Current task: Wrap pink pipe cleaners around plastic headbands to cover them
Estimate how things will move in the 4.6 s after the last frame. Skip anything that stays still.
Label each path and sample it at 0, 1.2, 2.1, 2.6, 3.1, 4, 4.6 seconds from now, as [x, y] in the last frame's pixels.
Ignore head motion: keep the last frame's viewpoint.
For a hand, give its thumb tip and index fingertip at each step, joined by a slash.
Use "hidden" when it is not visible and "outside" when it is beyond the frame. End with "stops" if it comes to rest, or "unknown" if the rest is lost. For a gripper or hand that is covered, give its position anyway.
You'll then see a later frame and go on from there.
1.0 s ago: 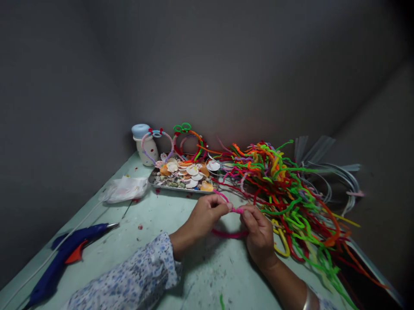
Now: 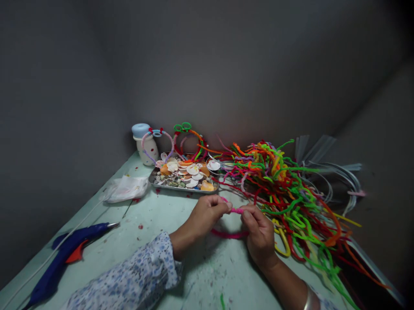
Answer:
left hand: [234, 204]/[226, 213] [232, 203]/[234, 201] [231, 206]/[235, 201] [231, 204]/[233, 204] [230, 204]/[232, 206] [230, 204]/[232, 208] [232, 202]/[229, 208]

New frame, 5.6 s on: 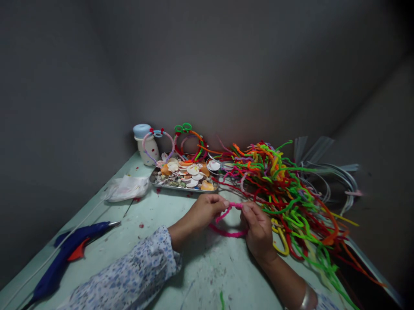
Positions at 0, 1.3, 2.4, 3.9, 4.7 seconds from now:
left hand: [234, 203]/[228, 210] [234, 203]/[227, 212] [229, 203]/[229, 199] [233, 203]/[228, 208] [232, 205]/[230, 205]

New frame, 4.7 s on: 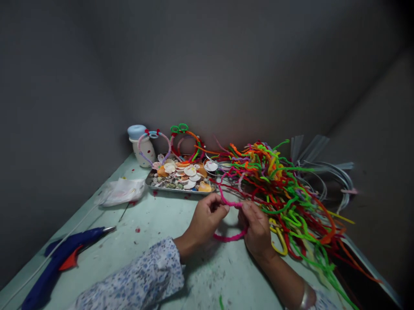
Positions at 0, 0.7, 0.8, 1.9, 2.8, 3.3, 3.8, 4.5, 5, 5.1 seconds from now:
left hand: [230, 207]/[228, 207] [229, 206]/[226, 209] [230, 207]/[225, 210] [228, 203]/[223, 211] [228, 202]/[225, 210] [228, 203]/[225, 212] [225, 199]/[226, 200] [227, 205]/[231, 201] stops

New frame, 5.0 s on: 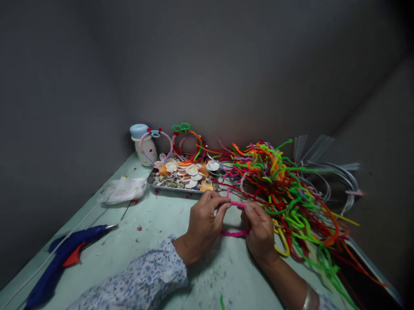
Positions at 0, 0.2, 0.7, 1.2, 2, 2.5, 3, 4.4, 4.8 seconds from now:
left hand: [228, 204]/[231, 201] [228, 203]/[231, 202] [229, 202]/[232, 202] [228, 202]/[231, 206] [229, 202]/[229, 210] [230, 201]/[227, 209] [231, 201]/[228, 210] [230, 202]/[227, 212] [227, 207]/[229, 204]

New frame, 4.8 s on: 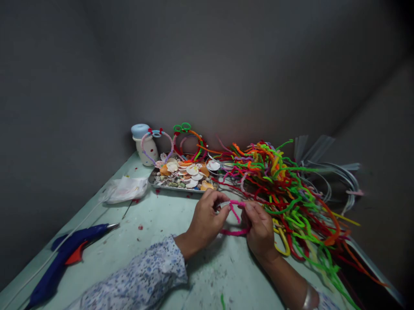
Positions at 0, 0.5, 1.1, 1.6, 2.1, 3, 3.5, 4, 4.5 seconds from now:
left hand: [228, 206]/[230, 203] [230, 206]/[229, 205] [236, 207]/[228, 206] [235, 204]/[228, 207] [234, 204]/[228, 208] [230, 200]/[226, 210] [230, 202]/[226, 210] [226, 196]/[225, 199] [230, 197]/[230, 204]
right hand: [248, 205]/[242, 211] [248, 205]/[242, 210] [248, 205]/[241, 210] [248, 206]/[241, 210] [248, 206]/[242, 212] [247, 207]/[240, 211] [247, 207]/[241, 212] [253, 205]/[245, 209] [241, 212]/[236, 213]

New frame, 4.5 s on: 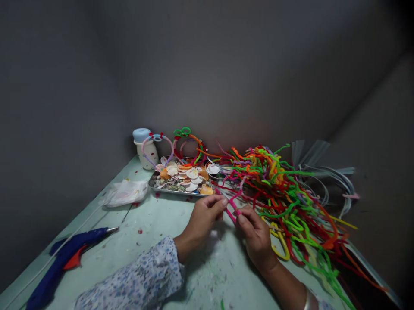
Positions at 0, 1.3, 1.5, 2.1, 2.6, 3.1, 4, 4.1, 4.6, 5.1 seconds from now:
plastic headband wrapped in pink pipe cleaner: [236, 212] [238, 201] [246, 197] [247, 196] [249, 195] [247, 194] [230, 202] stops
left hand: [229, 200]/[230, 207] [233, 211]/[233, 214] [229, 205]/[229, 208] [227, 203]/[226, 206] [221, 203]/[218, 204] [221, 202]/[219, 204] [232, 205]/[229, 196] [232, 207]/[232, 197] [234, 211]/[235, 207] [235, 211]/[234, 211]
right hand: [241, 215]/[236, 216] [236, 206]/[232, 199] [241, 203]/[239, 199] [243, 202]/[242, 199] [245, 203]/[244, 198] [241, 202]/[243, 195] [234, 218]/[228, 215] [234, 219]/[227, 216] [236, 220]/[228, 219] [235, 219]/[227, 215]

